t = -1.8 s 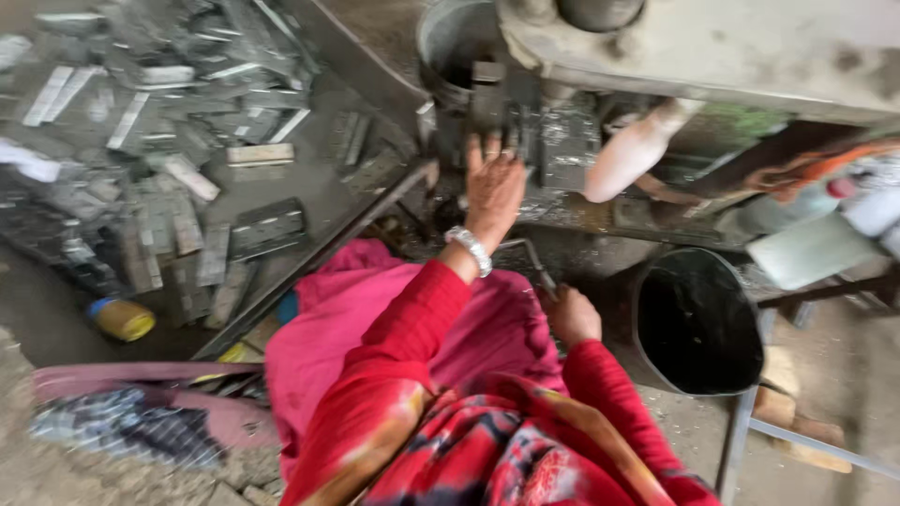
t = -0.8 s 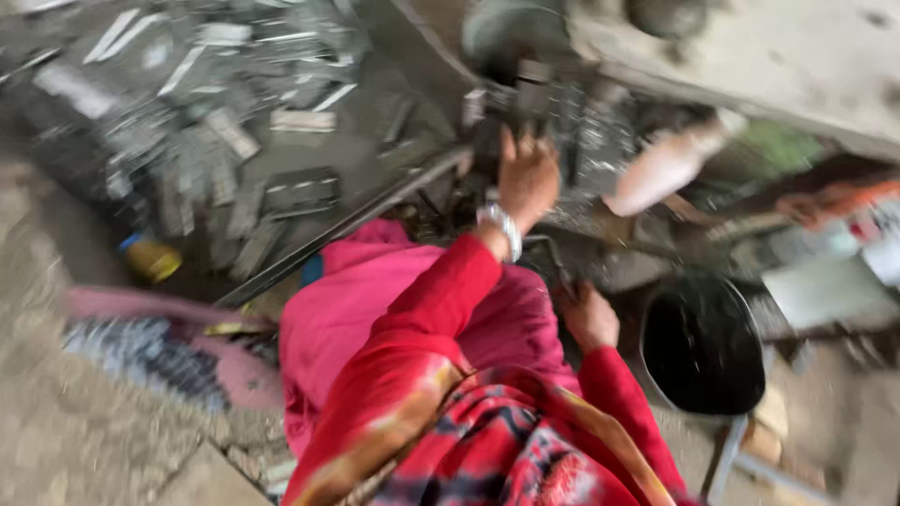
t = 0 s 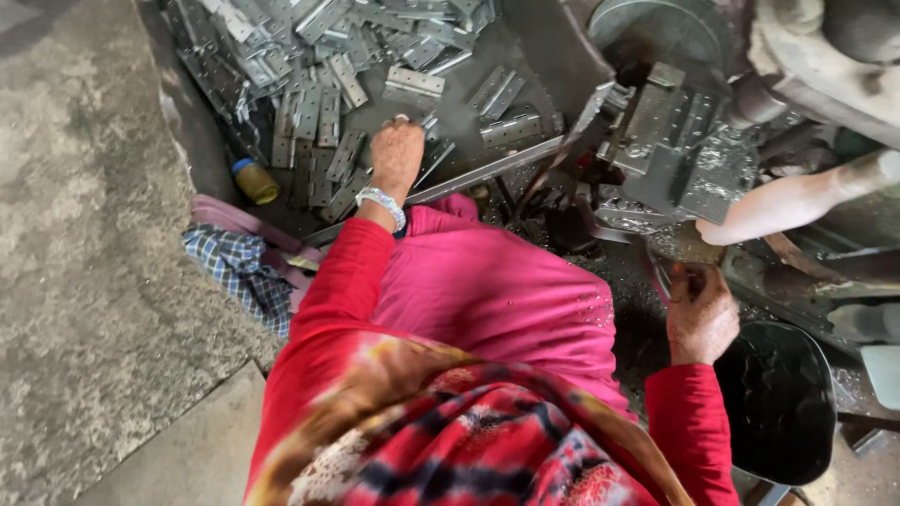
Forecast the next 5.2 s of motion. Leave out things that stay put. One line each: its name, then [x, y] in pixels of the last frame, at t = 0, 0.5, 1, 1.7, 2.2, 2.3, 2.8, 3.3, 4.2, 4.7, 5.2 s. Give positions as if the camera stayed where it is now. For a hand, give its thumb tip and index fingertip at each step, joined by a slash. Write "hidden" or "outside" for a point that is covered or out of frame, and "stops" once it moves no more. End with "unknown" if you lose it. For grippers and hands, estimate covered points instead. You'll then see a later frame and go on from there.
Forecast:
bent metal lever handle: [655, 273] [650, 261] [650, 264] [630, 277] [632, 280] [641, 277] [643, 277] [676, 268] [640, 285] [631, 280] [640, 277]
steel hinge with holes: [422, 135] [652, 163] [692, 131] [687, 122] [695, 112] [701, 106] [711, 86] [729, 164] [680, 144] [683, 137] [690, 131]
left hand: [410, 132]/[409, 133] [619, 157]/[643, 121] [662, 187]/[661, 142] [662, 169]/[657, 143] [658, 150]/[678, 108] [659, 156]/[670, 129] [672, 141]/[670, 125] [674, 183]/[695, 166] [652, 182]/[646, 160] [650, 177]/[657, 153] [674, 163]/[670, 135]
right hand: [675, 263]/[688, 272] [666, 262]/[677, 265] [654, 263]/[672, 269] [633, 282]/[645, 301] [625, 290]/[639, 306] [625, 292]/[638, 307] [631, 289]/[647, 296] [707, 246]/[737, 248] [637, 278]/[665, 289] [626, 287]/[634, 311] [633, 277]/[645, 298]

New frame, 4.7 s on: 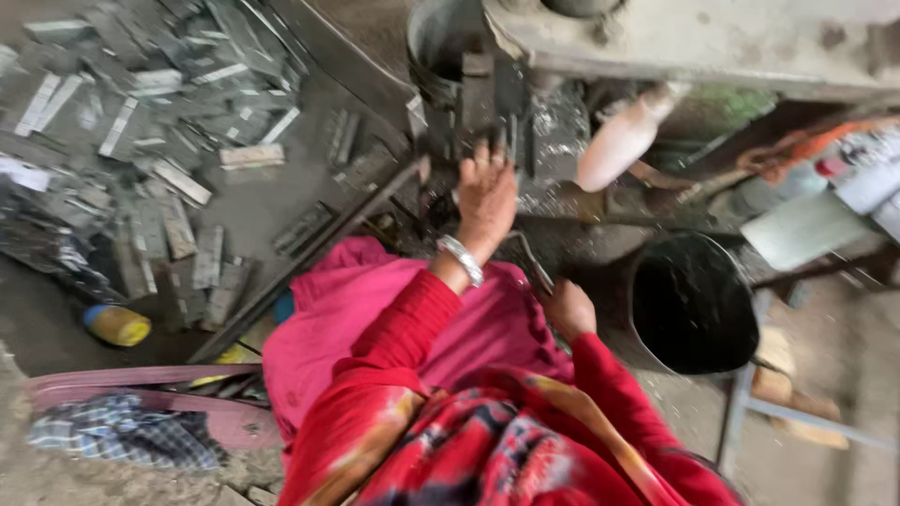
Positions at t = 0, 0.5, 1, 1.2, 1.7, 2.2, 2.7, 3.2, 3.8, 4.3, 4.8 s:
bent metal lever handle: [537, 268] [540, 264] [544, 272] [538, 250] [534, 267] [552, 250] stops
steel hinge with holes: [503, 143] [507, 136] [514, 133] [506, 119] [501, 112] hidden hidden hidden hidden hidden hidden
steel hinge with holes: [364, 169] [364, 169] [364, 169] [364, 169] [364, 169] [364, 169] [364, 169] [364, 169] [374, 165] [573, 164] [568, 148]
left hand: [508, 178]/[506, 155] [521, 159]/[509, 137] [512, 166]/[510, 146] [506, 154]/[502, 156] [507, 156]/[502, 142] [433, 205]/[428, 189] [383, 182]/[349, 151] [384, 174]/[347, 136] [369, 177]/[351, 174] [492, 168]/[495, 169] [529, 194]/[531, 173]
right hand: [535, 276]/[553, 293] [535, 266]/[555, 279] [533, 284]/[549, 298] [543, 275]/[566, 285] [538, 278]/[561, 287] [564, 242]/[599, 222] [564, 233]/[590, 212] [564, 238]/[594, 219] [568, 240]/[589, 222] [574, 241]/[594, 236] [557, 255]/[578, 248]

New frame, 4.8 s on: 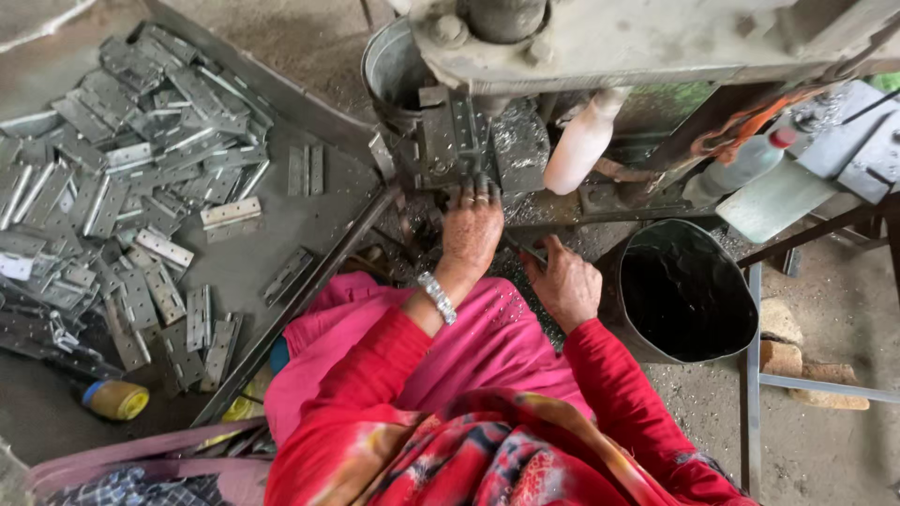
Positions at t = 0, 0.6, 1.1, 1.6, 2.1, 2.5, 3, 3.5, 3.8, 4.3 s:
bent metal lever handle: [525, 253] [521, 257] [514, 256] [510, 274] [512, 273] [517, 281] [511, 275] [520, 270] [518, 270] [517, 259]
steel hinge with holes: [474, 163] [459, 152] [462, 163] [486, 151] [479, 147] [457, 153] [450, 138] [448, 123] [456, 225] [462, 153]
left hand: [485, 206]/[484, 185] [481, 194]/[476, 193] [479, 205]/[474, 204] [479, 190]/[470, 189] [471, 176]/[469, 173] [471, 180]/[461, 162] [471, 176]/[464, 162] [469, 158]/[463, 148] [474, 246]/[471, 227] [495, 175]/[486, 171]
right hand: [520, 259]/[541, 249] [518, 273]/[539, 275] [516, 273]/[538, 283] [510, 283]/[536, 293] [512, 287]/[530, 298] [514, 282]/[534, 291] [514, 288]/[534, 299] [519, 293]/[535, 301] [529, 258]/[541, 250] [525, 239]/[540, 240]

